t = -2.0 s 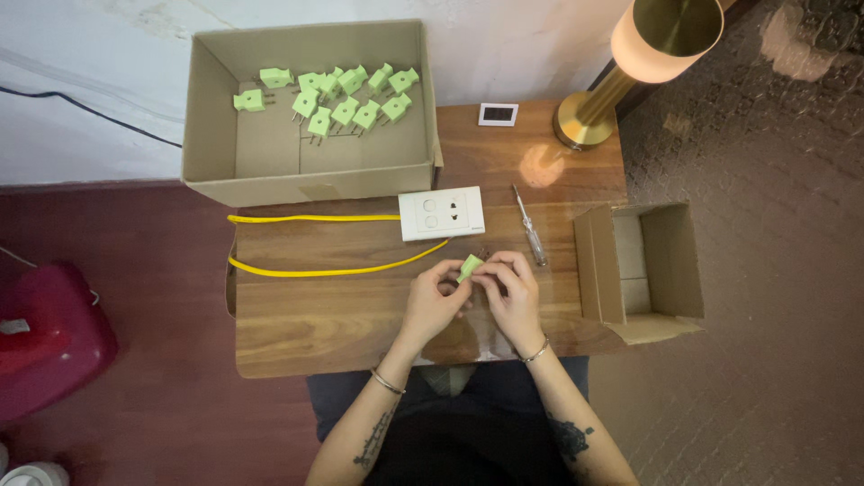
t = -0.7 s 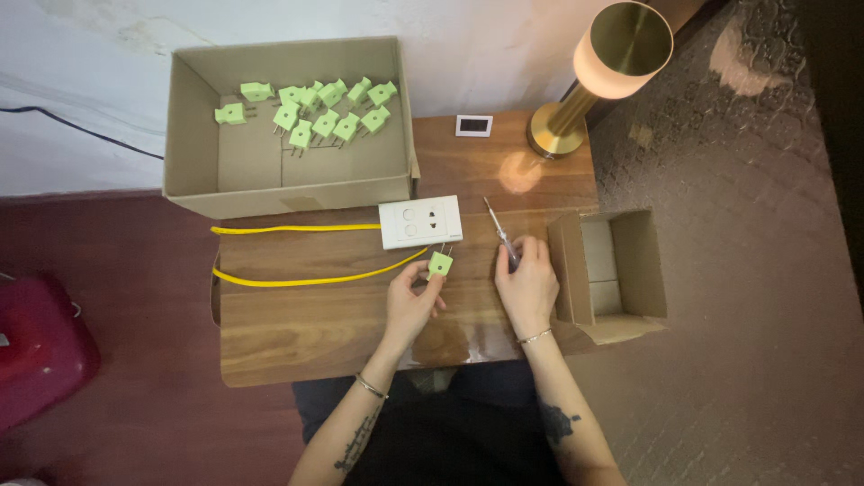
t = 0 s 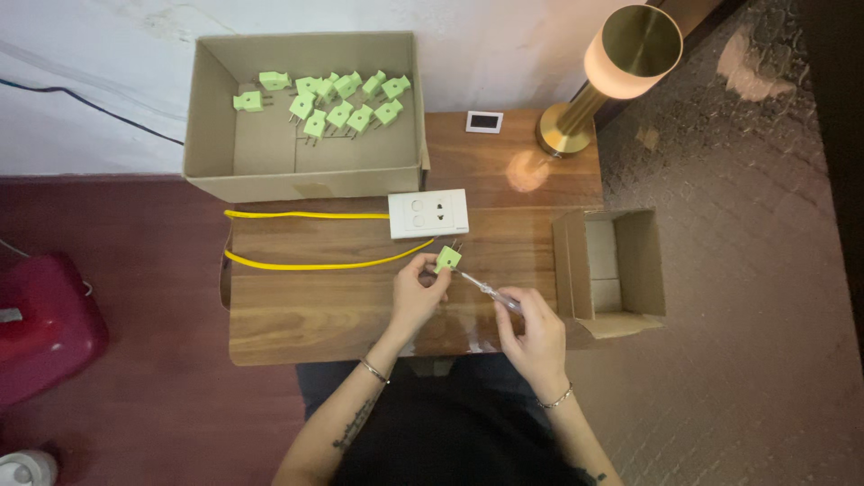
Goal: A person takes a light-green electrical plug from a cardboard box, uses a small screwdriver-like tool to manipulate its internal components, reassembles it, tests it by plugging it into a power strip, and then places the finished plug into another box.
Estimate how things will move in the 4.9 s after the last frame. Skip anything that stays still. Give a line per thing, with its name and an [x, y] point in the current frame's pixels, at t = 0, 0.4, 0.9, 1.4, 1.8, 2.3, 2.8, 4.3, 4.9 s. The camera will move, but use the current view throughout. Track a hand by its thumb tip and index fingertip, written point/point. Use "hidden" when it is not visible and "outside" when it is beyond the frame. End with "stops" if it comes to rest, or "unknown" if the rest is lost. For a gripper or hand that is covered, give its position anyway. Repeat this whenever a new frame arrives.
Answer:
small clear-handled screwdriver: [491, 293] [483, 286] [481, 282] stops
right hand: [498, 305]/[499, 294] [491, 301]/[491, 291] [494, 297]/[493, 290] [488, 299]/[488, 284] [480, 289]/[486, 275] [490, 287]/[493, 271] [488, 297]/[494, 289] [487, 287]/[490, 280] [491, 289]/[491, 277]

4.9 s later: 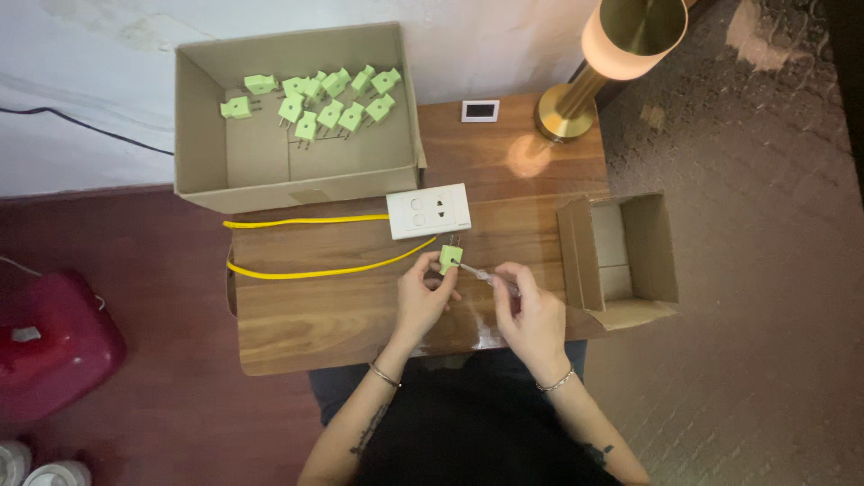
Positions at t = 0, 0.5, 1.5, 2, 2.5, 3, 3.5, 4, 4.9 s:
right hand: [498, 286]/[497, 275] [494, 293]/[496, 279] [496, 286]/[493, 279] [493, 294]/[494, 283] [491, 285]/[496, 286] [494, 292]/[497, 285] [489, 294]/[490, 286] [477, 287]/[491, 291] [489, 295]/[490, 287]

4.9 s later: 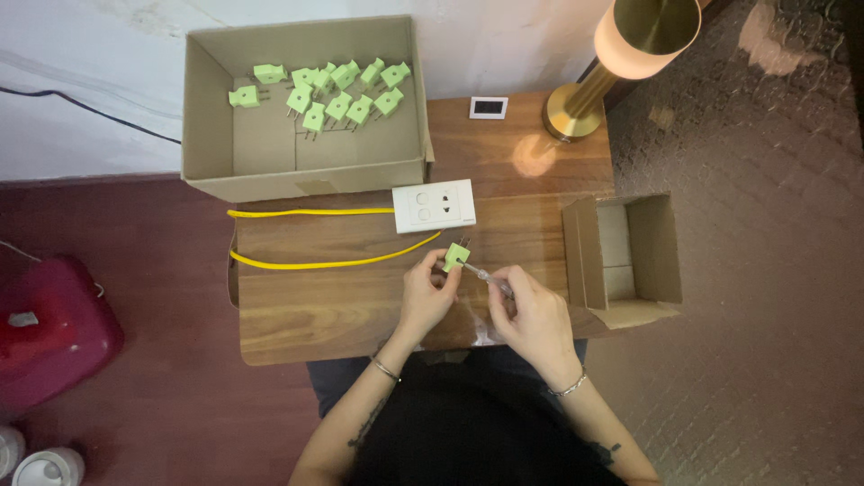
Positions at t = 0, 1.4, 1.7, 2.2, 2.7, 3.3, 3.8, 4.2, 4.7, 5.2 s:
light-green electrical plug: [456, 255] [456, 254] [458, 252] [459, 253] [458, 253] [464, 262] [611, 262] [611, 275] [611, 288] [612, 299]
small clear-handled screwdriver: [487, 277] [486, 273] [495, 274] [519, 252] [516, 226] stops
left hand: [455, 268]/[454, 254] [455, 266]/[454, 251] [457, 263]/[455, 253] [454, 261]/[456, 252] [450, 261]/[453, 252] [466, 272]/[466, 260] [605, 275]/[614, 248] [627, 286]/[627, 284] [608, 293]/[603, 298] [544, 246]/[543, 248]
right hand: [492, 291]/[493, 282] [491, 277]/[503, 286] [494, 283]/[506, 279] [523, 269]/[533, 267] [516, 246]/[529, 247] [519, 246]/[532, 233] [516, 250]/[532, 229] [527, 243]/[534, 231] stops

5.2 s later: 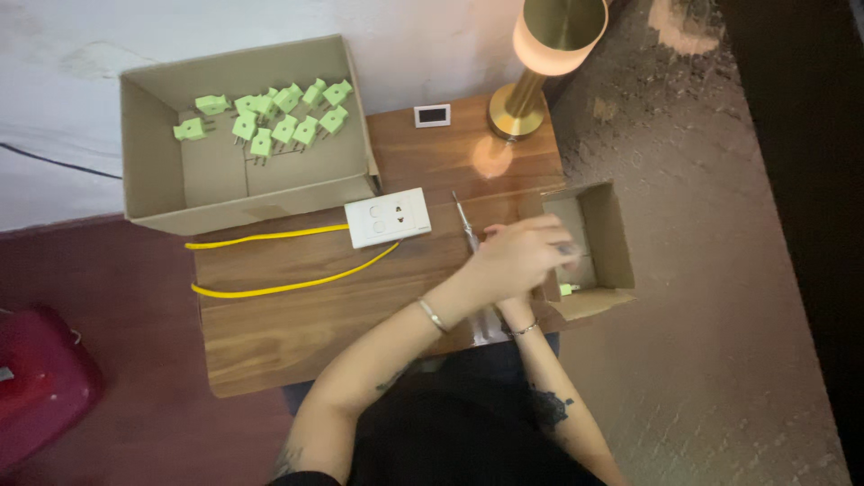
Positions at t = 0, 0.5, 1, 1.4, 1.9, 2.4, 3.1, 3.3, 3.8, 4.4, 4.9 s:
light-green electrical plug: [313, 92] [313, 92] [321, 84] [325, 85] [320, 110] [382, 257] [415, 264] [423, 266] stops
left hand: [497, 244]/[497, 247] [332, 128]/[341, 149] [310, 93]/[305, 95] [308, 96]/[311, 89] [324, 126]/[324, 95] [391, 268]/[383, 243] [423, 273]/[411, 258] [431, 275]/[420, 261] [433, 279]/[421, 253] [434, 280]/[422, 262] [433, 281]/[422, 262]
right hand: [484, 244]/[489, 232] [483, 245]/[487, 231] [486, 246]/[487, 236] [485, 245]/[486, 235] [486, 248]/[486, 237] [486, 248]/[489, 235] [484, 248]/[487, 235] [483, 248]/[486, 235] [483, 247]/[486, 234] [464, 248]/[477, 238] [468, 245]/[478, 241]

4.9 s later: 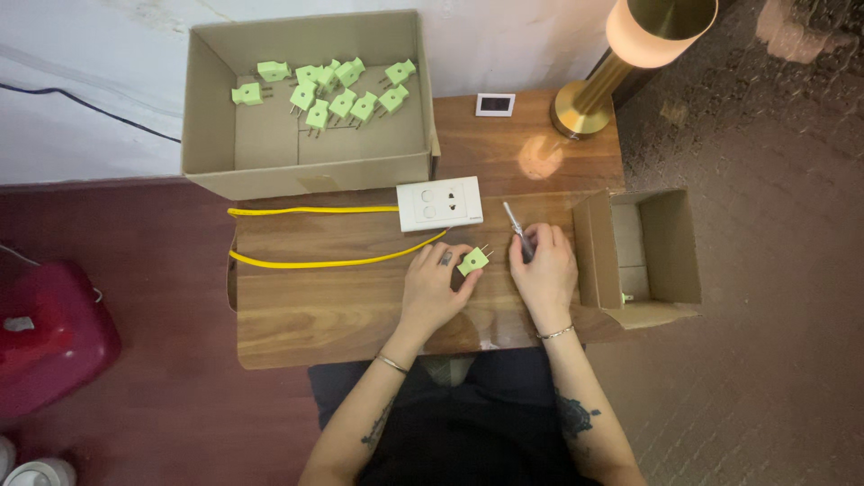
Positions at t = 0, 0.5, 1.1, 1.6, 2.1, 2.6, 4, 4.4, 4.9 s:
small clear-handled screwdriver: [518, 231] [526, 251] [505, 250] [501, 247] [490, 247] [482, 250] [478, 262] [484, 257] [487, 253]
right hand: [516, 241]/[528, 238] [513, 251]/[524, 245] [488, 249]/[500, 246] [482, 246]/[499, 242] [473, 246]/[488, 239] [474, 249]/[473, 247] [459, 277]/[471, 249] [470, 262]/[483, 250] [487, 260]/[475, 237]

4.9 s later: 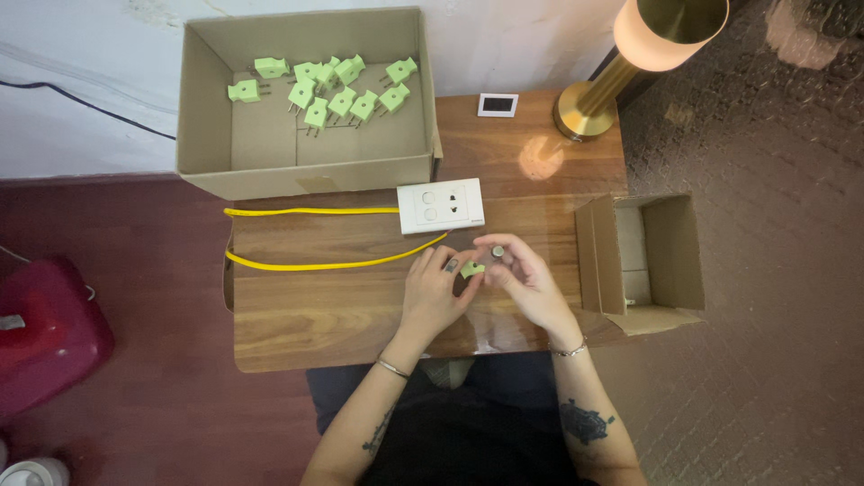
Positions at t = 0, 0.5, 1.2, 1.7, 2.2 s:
right hand: [490, 265]/[479, 241] [484, 265]/[473, 252] [488, 264]/[480, 253] [472, 270]/[484, 254] [472, 271]/[479, 241]

